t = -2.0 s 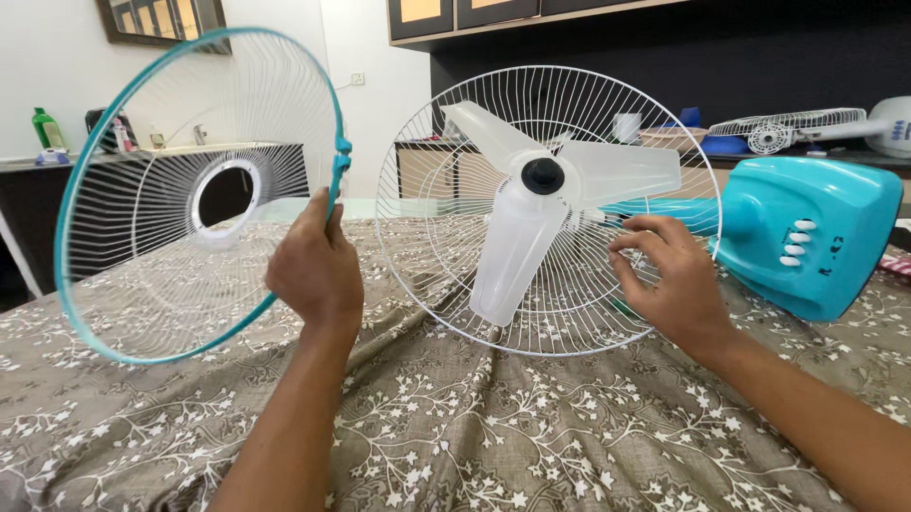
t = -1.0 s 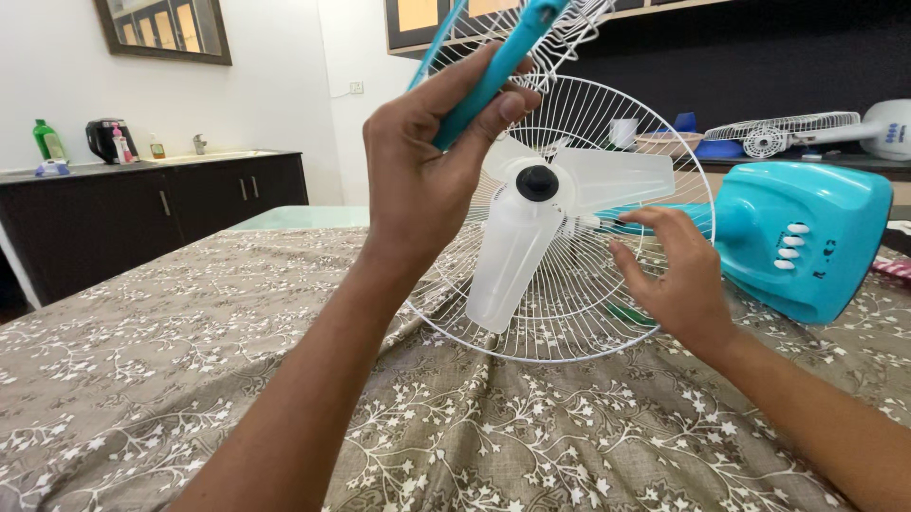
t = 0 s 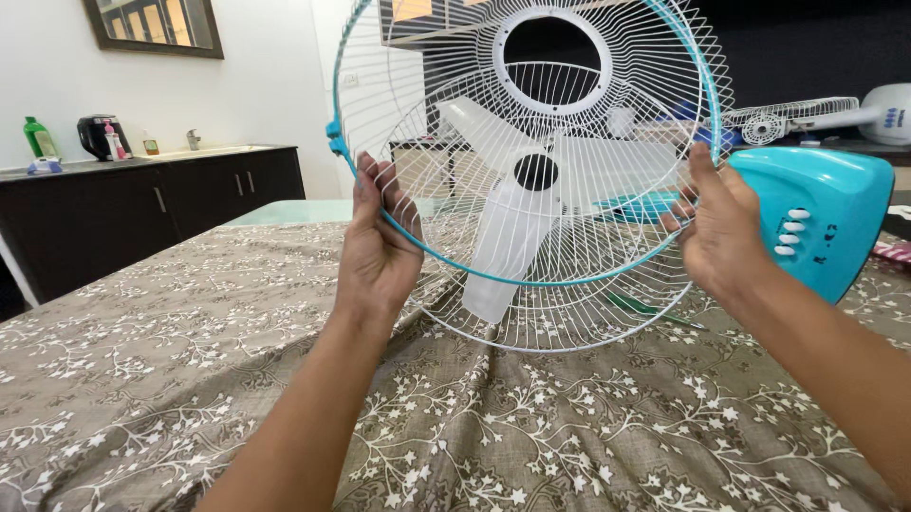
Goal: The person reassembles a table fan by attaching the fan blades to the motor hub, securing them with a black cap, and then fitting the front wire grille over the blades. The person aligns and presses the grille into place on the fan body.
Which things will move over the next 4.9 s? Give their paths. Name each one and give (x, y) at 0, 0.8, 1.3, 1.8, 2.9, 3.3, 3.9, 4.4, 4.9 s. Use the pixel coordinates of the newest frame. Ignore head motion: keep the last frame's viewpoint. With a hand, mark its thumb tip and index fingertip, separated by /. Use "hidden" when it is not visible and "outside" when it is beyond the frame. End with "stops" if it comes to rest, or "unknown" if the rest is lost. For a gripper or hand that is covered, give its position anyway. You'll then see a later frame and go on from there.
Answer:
white wire front grille with teal rim: (530, 114) (544, 181) (547, 191) (553, 184) (546, 194) stops
left hand: (362, 179)/(367, 163) (358, 212)/(388, 242) (373, 233)/(382, 234) (381, 248)/(392, 253) (379, 251)/(375, 255) (379, 251)/(378, 257) (377, 254)/(387, 260) (377, 255)/(382, 250) (363, 242)/(381, 252)
right hand: (703, 148)/(689, 159) (714, 171)/(718, 186) (707, 185)/(704, 195) (722, 189)/(744, 193) (693, 187)/(730, 195) (688, 183)/(710, 200) (699, 193)/(694, 222) (712, 205)/(713, 211) (713, 206)/(712, 206)

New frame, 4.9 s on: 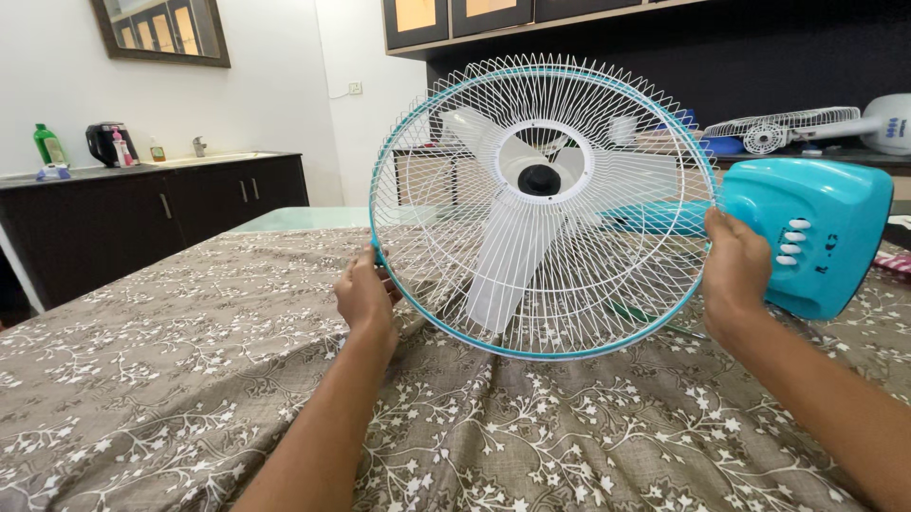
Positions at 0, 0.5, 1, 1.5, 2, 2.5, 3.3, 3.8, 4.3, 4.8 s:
green-handled screwdriver: (643, 319) (643, 319) (643, 315) (744, 252) (741, 223) (734, 235) (721, 146) (728, 226) (730, 210) (739, 232)
left hand: (365, 248)/(383, 259) (372, 250)/(383, 260) (368, 246)/(372, 251) (373, 249)/(369, 235) (381, 271)/(376, 257) (390, 282)/(388, 271) (452, 331)/(459, 329) (455, 329)/(457, 334) (475, 338)/(473, 346) (392, 249)/(373, 239)
right hand: (712, 212)/(711, 211) (738, 227)/(722, 231) (652, 313)/(653, 282) (741, 232)/(730, 250) (733, 197)/(725, 216) (693, 210)/(708, 244) (720, 141)/(728, 141) (720, 225)/(729, 227) (724, 213)/(733, 205) (709, 214)/(727, 233)

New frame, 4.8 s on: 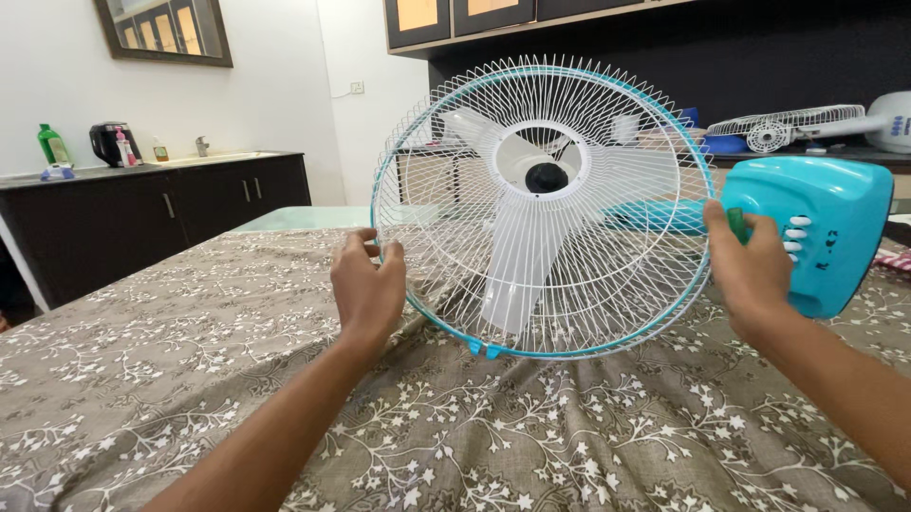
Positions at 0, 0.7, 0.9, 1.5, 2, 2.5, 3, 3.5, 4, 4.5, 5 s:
white wire front grille with teal rim: (541, 205) (536, 204) (528, 199) (539, 198) (541, 200) (544, 198) (547, 203) (561, 214) (556, 214) (551, 206) (549, 201)
green-handled screwdriver: (740, 229) (717, 228) (706, 244) (702, 249) (700, 248) (716, 227) (699, 250) (685, 262) (681, 264) (715, 234) (702, 238)
left hand: (393, 247)/(373, 238) (451, 202)/(374, 156) (466, 195)/(421, 176) (528, 260)/(458, 176) (487, 245)/(466, 157) (478, 239)/(497, 168) (453, 214)/(469, 163) (449, 188)/(435, 197) (564, 281)/(461, 193) (521, 264)/(468, 158) (474, 219)/(472, 171)
right hand: (710, 211)/(728, 230) (662, 237)/(705, 221) (660, 254)/(701, 246) (654, 265)/(702, 258) (646, 245)/(687, 263) (652, 234)/(698, 205) (634, 259)/(693, 228) (625, 257)/(669, 267) (621, 263)/(660, 270) (642, 246)/(685, 204) (632, 249)/(680, 206)

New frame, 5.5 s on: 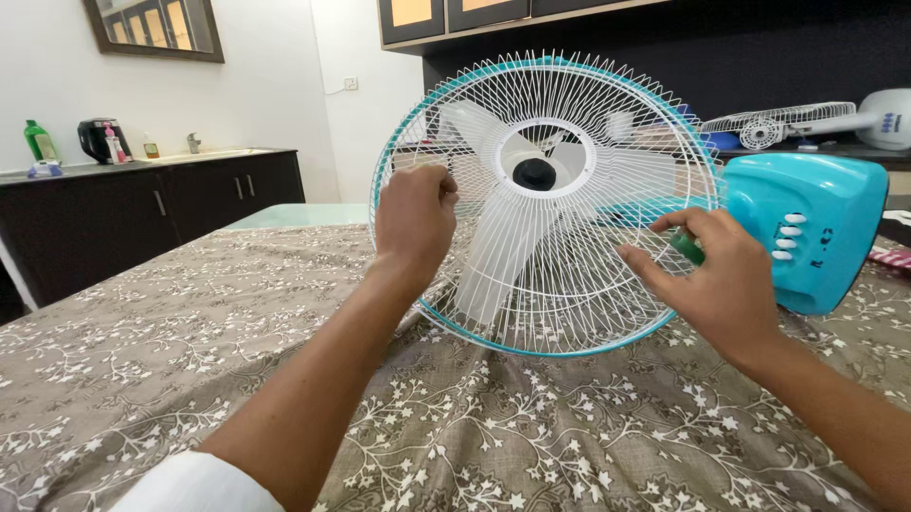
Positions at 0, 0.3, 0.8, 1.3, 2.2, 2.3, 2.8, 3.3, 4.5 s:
green-handled screwdriver: (690, 249) (691, 248) (726, 225) (711, 240) (709, 250) (703, 254) (686, 266) (754, 230) (733, 183)
left hand: (451, 190)/(452, 192) (560, 270)/(479, 202) (549, 273)/(483, 179) (505, 251)/(506, 170) (423, 172)/(456, 149) (421, 167)/(443, 156) (499, 217)/(446, 181) (510, 256)/(454, 198) (366, 245)/(389, 253)
right hand: (622, 256)/(661, 233) (626, 256)/(664, 233) (648, 235)/(716, 177) (639, 244)/(668, 211) (643, 256)/(693, 289) (639, 258)/(689, 299) (623, 272)/(660, 295) (708, 207)/(717, 239) (700, 190)/(703, 196)

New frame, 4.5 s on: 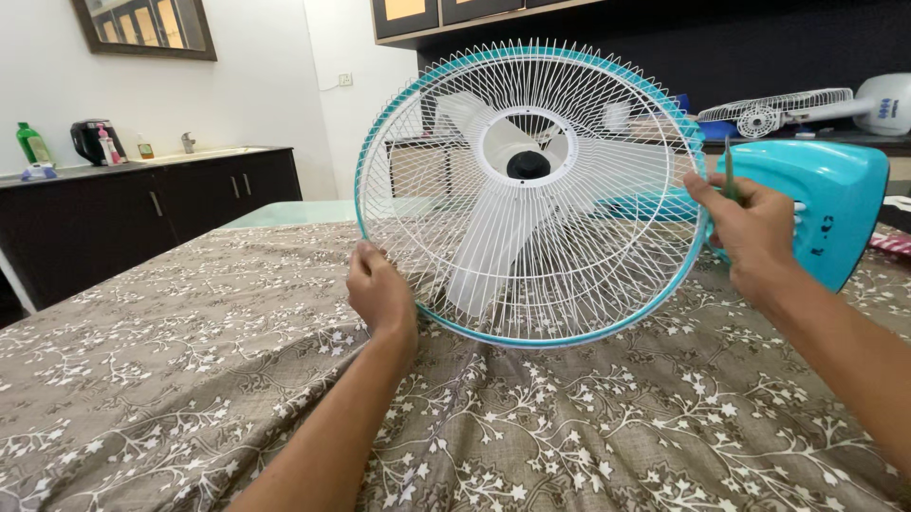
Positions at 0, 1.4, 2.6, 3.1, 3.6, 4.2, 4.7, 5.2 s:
white wire front grille with teal rim: (530, 192) (535, 198) (533, 201) (542, 199) (540, 198) (544, 202) (551, 212) (545, 202)
green-handled screwdriver: (729, 176) (763, 205) (756, 181) (774, 182) (784, 198) (781, 207) (739, 260) (690, 300)
left hand: (363, 244)/(386, 252) (366, 252)/(365, 240) (368, 257)/(368, 247) (372, 255)/(372, 244) (374, 259)/(375, 250) (377, 256)/(373, 245) stops
right hand: (696, 183)/(700, 189) (718, 199)/(705, 188) (707, 205)/(711, 208) (725, 206)/(719, 210) (722, 206)/(713, 210) (718, 204)/(721, 216) (729, 227)/(717, 252) (721, 209)/(705, 215)

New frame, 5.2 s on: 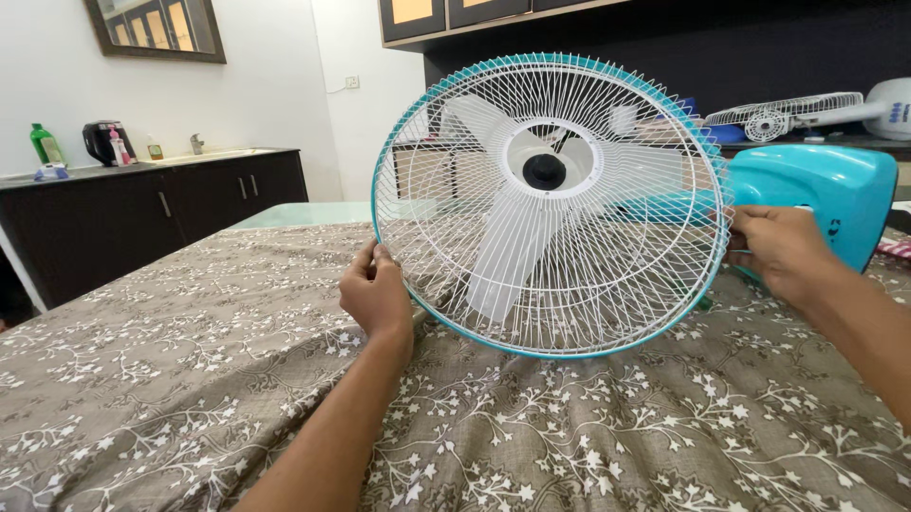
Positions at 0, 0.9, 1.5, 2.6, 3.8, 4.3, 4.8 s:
left hand: (380, 253)/(375, 240) (380, 250)/(382, 251) (371, 225)/(380, 243) (371, 176)/(383, 206) (377, 151)/(382, 176) stops
right hand: (728, 210)/(712, 216) (726, 189)/(708, 210) (709, 192)/(697, 213) (712, 192)/(700, 212) (718, 191)/(696, 203) (718, 189)/(696, 202) (731, 205)/(703, 200)

